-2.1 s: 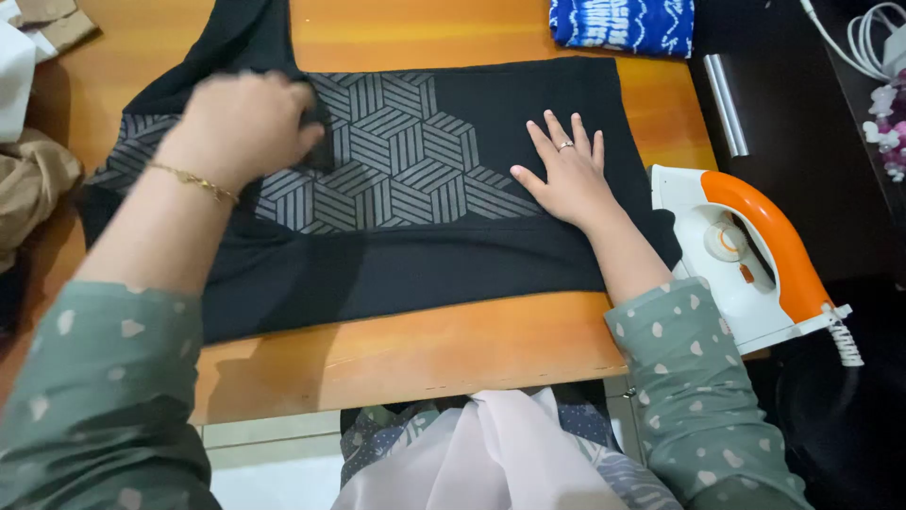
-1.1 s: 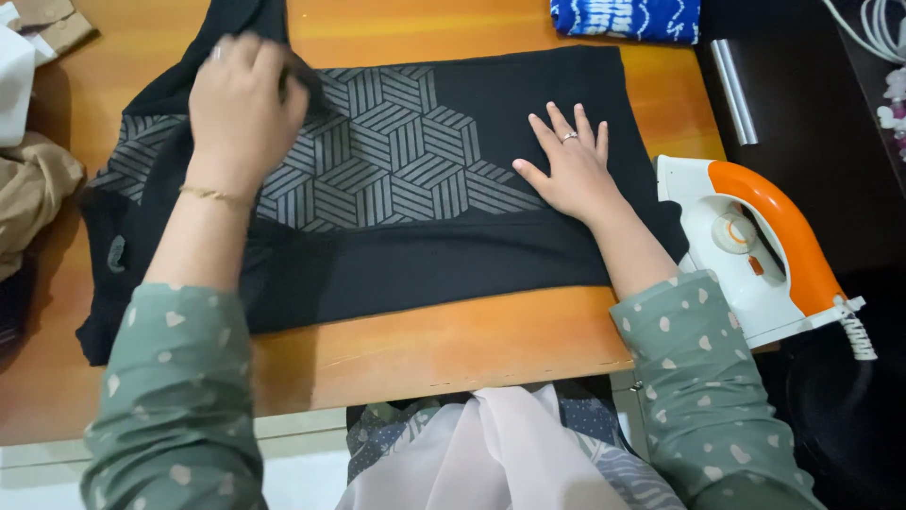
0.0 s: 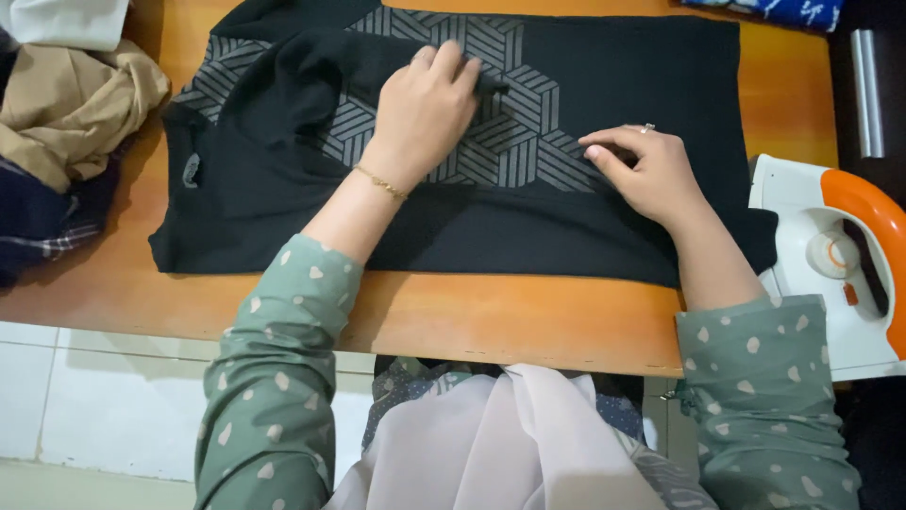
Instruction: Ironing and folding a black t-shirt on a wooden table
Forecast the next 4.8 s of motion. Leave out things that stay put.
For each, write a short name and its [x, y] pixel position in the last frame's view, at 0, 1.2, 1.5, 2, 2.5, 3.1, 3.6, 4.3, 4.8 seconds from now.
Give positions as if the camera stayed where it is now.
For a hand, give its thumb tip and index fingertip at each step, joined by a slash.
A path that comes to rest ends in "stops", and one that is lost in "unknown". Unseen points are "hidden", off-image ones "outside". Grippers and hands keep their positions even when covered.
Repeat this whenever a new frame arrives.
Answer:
black long-sleeved shirt with grey geometric print: [453, 153] [419, 140] [419, 147] [427, 141] [430, 142] [428, 147] [436, 146] stops
left hand: [462, 81]/[463, 81] [243, 190]/[184, 121] [224, 216]/[224, 195] [192, 254]/[202, 224] [178, 281]/[189, 242] [144, 262]/[158, 238] [197, 235]/[201, 202] [335, 170]/[322, 161] [325, 172]/[336, 150]
right hand: [593, 152]/[581, 144] outside [689, 138]/[669, 118] [727, 165]/[741, 150] [707, 219]/[712, 211] [733, 224]/[734, 219] [693, 232]/[711, 198] [637, 242]/[672, 187] [865, 271]/outside

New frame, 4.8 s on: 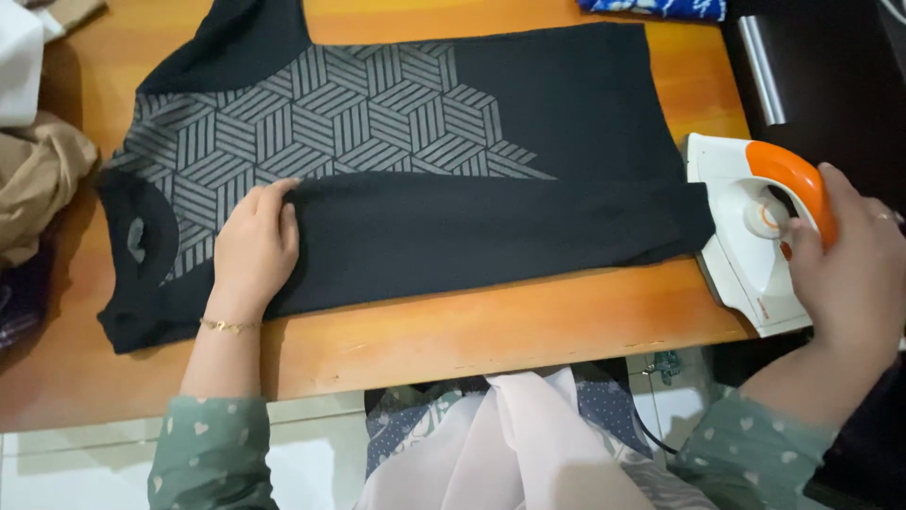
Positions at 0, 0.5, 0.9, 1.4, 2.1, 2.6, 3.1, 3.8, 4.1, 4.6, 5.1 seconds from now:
white and orange iron: [767, 229] [800, 195] [431, 250] [433, 246] [423, 223] [416, 235] [404, 248] [399, 227] [411, 249] [443, 249] [476, 234]
left hand: [285, 208]/[294, 185] [306, 197]/[289, 183] [305, 175]/[308, 169] [307, 169]/[306, 166] [306, 170]/[306, 165] [305, 171]/[307, 168] stops
right hand: [803, 226]/[828, 164] [892, 252]/[889, 207] [474, 217]/[396, 216] [379, 278]/[433, 220] [361, 231]/[431, 196] [369, 244]/[430, 199] [370, 254]/[431, 208] [370, 225]/[436, 190] [389, 258]/[445, 207] [441, 248]/[498, 205] [474, 210]/[542, 190]

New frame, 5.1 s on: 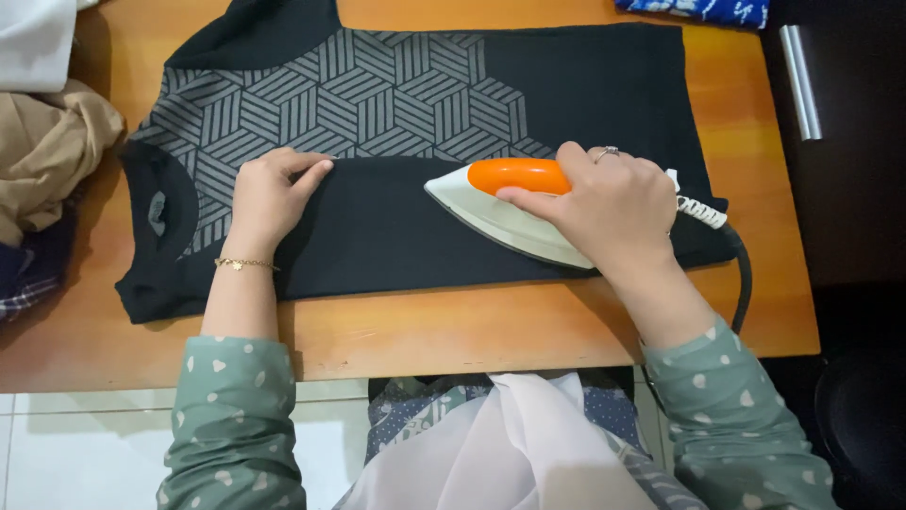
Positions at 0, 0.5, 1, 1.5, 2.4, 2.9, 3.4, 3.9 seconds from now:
white and orange iron: [541, 205] [560, 219] [568, 216] [578, 209] [580, 206] [575, 208] [576, 199] [572, 205]
right hand: [502, 200]/[573, 183] [527, 232]/[592, 196] [533, 218]/[604, 195] [543, 203]/[615, 185] [539, 200]/[615, 184] [535, 199]/[606, 184] [538, 182]/[608, 174] [538, 194]/[602, 179]

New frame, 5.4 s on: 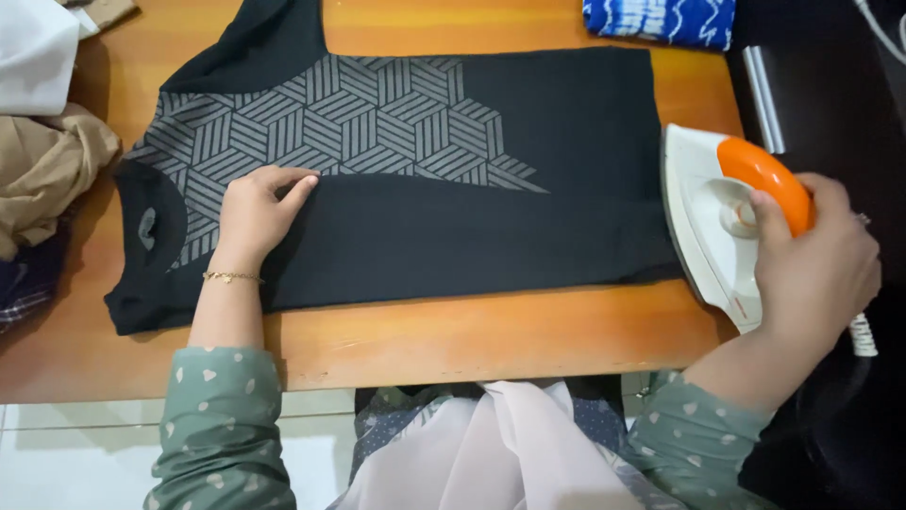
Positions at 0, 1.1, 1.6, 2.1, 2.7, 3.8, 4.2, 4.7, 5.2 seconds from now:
black long-sleeved shirt with grey geometric print: [396, 176] [396, 176] [415, 173] [391, 188] [396, 161] [377, 208] [377, 208] [395, 195] [388, 202]
white and orange iron: [736, 224] [749, 192] [753, 172] stops
left hand: [311, 180]/[314, 177] [250, 177]/[205, 152] [193, 70]/[163, 61] [190, 68]/[177, 53] [138, 55]/[134, 54] unknown
right hand: [759, 193]/[797, 183] [783, 147]/[822, 133] [683, 27]/[688, 12] [643, 69]/[630, 46] [671, 96]/[666, 76] [655, 198]/[634, 178] [661, 196]/[637, 175] [662, 191]/[638, 176] [688, 180]/[665, 162]

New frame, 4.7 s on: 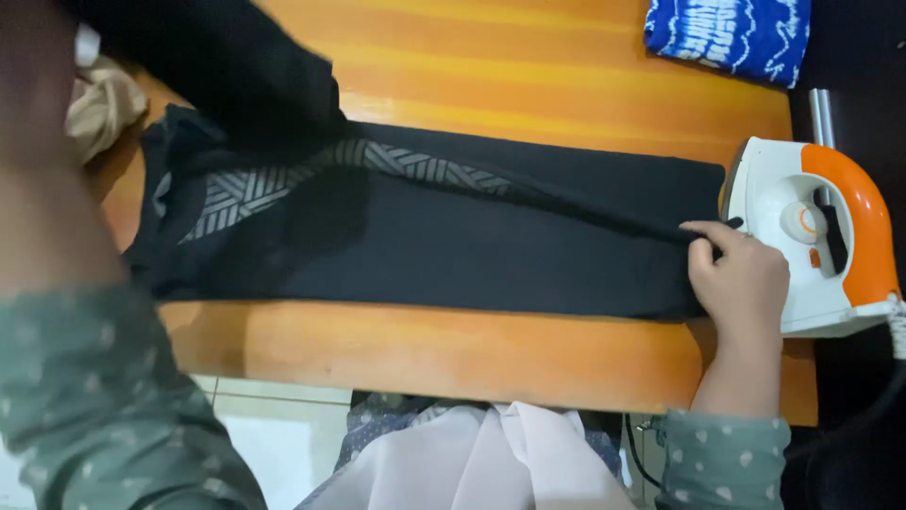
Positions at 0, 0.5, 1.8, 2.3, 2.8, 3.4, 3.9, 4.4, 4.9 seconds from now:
black long-sleeved shirt with grey geometric print: [425, 215] [416, 228] [408, 231] stops
white and orange iron: [807, 238] [807, 238] [807, 238] [744, 200] [647, 142] [410, 177] [422, 169] [427, 167] [427, 163]
left hand: [91, 196]/[114, 192] [94, 277]/[130, 248] [159, 109]/[149, 125] [165, 119]/[160, 118] [168, 116]/[161, 116] [166, 109]/[159, 115] [167, 117]/[164, 116] stops
right hand: [710, 245]/[684, 225] [741, 238]/[717, 216] [629, 187]/[650, 141] unknown

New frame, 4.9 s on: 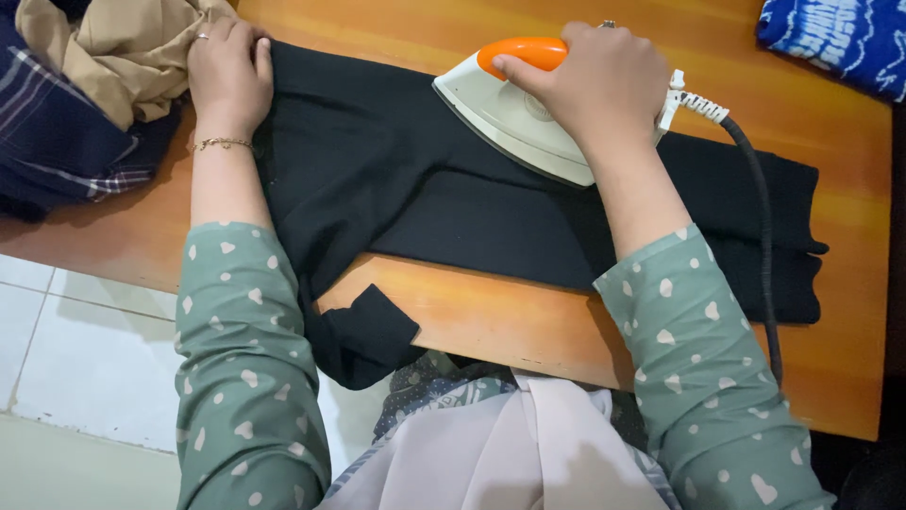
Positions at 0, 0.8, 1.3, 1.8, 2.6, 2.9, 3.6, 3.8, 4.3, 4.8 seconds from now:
white and orange iron: [545, 106] [544, 107] [545, 113] [546, 120] [551, 121] [553, 125] [559, 128] [558, 120] [566, 119] [578, 123]
right hand: [495, 61]/[570, 77] [495, 61]/[573, 76] [492, 81]/[573, 84] [492, 99]/[574, 91] [498, 104]/[580, 93] [499, 112]/[584, 97] [508, 112]/[589, 98] [508, 101]/[588, 91] [517, 100]/[594, 90] [529, 104]/[610, 91]

